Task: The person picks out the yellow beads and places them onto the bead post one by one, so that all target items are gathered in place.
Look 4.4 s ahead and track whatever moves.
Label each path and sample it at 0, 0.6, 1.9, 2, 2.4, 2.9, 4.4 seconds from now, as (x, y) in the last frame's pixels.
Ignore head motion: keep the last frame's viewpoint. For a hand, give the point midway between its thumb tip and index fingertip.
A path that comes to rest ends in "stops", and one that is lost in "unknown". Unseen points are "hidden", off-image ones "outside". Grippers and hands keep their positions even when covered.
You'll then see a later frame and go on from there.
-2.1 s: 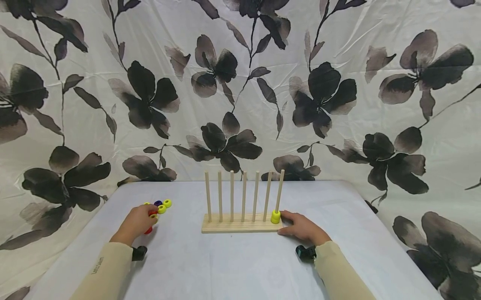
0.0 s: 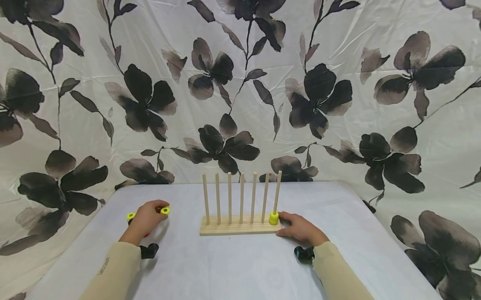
yellow bead: (165, 211) (175, 204) (189, 185) (190, 184) (195, 179) (204, 173) (243, 163)
left hand: (163, 210) (172, 203) (184, 185) (185, 183) (190, 179) (199, 173) (236, 163)

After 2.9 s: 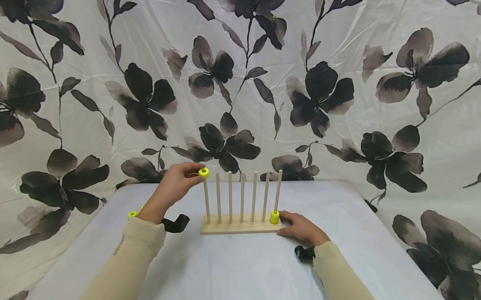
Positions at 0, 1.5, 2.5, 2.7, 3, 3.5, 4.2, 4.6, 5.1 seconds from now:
yellow bead: (204, 172) (242, 162) (265, 164) (269, 164) (274, 166) (278, 168) (282, 169) (273, 211) (273, 211)
left hand: (199, 172) (236, 162) (259, 163) (263, 164) (268, 165) (272, 166) (275, 168) (274, 167) (267, 163)

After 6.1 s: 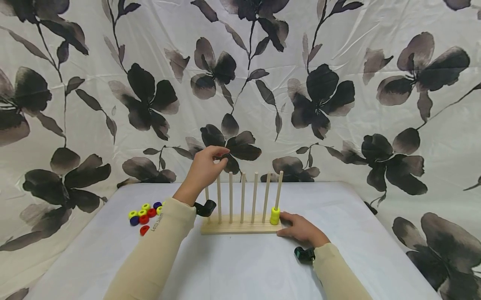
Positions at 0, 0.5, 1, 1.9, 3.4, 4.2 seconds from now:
left hand: (222, 156) (200, 160) (184, 168) (169, 188) (159, 207) (156, 211)

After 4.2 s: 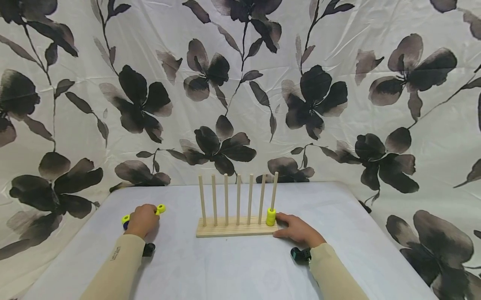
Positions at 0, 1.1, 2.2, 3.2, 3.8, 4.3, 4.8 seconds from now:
yellow bead: (157, 212) (157, 214) (166, 208) (174, 195) (178, 186) (184, 178) (196, 172)
left hand: (151, 215) (150, 214) (162, 206) (171, 191) (175, 185) (179, 177) (191, 172)

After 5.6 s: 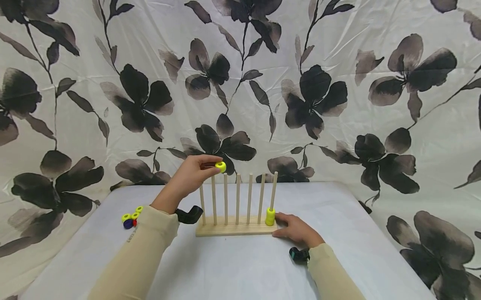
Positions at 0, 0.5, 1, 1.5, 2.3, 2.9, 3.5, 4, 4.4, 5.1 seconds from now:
yellow bead: (220, 167) (231, 166) (241, 163) (251, 164) (264, 165) (272, 168) (276, 169) (277, 175) (271, 208) (271, 208)
left hand: (215, 166) (225, 165) (235, 163) (244, 163) (257, 164) (265, 167) (269, 168) (269, 169) (267, 167) (247, 160)

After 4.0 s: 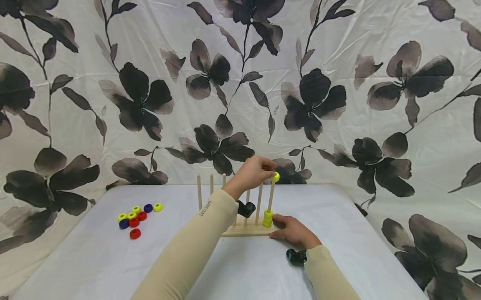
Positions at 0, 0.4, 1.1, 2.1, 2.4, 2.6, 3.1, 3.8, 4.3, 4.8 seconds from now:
yellow bead: (275, 177) (269, 209) stops
left hand: (269, 171) (267, 169) (247, 161) (209, 160) (199, 163) (192, 164) (179, 169) (170, 181) (164, 189) (162, 197)

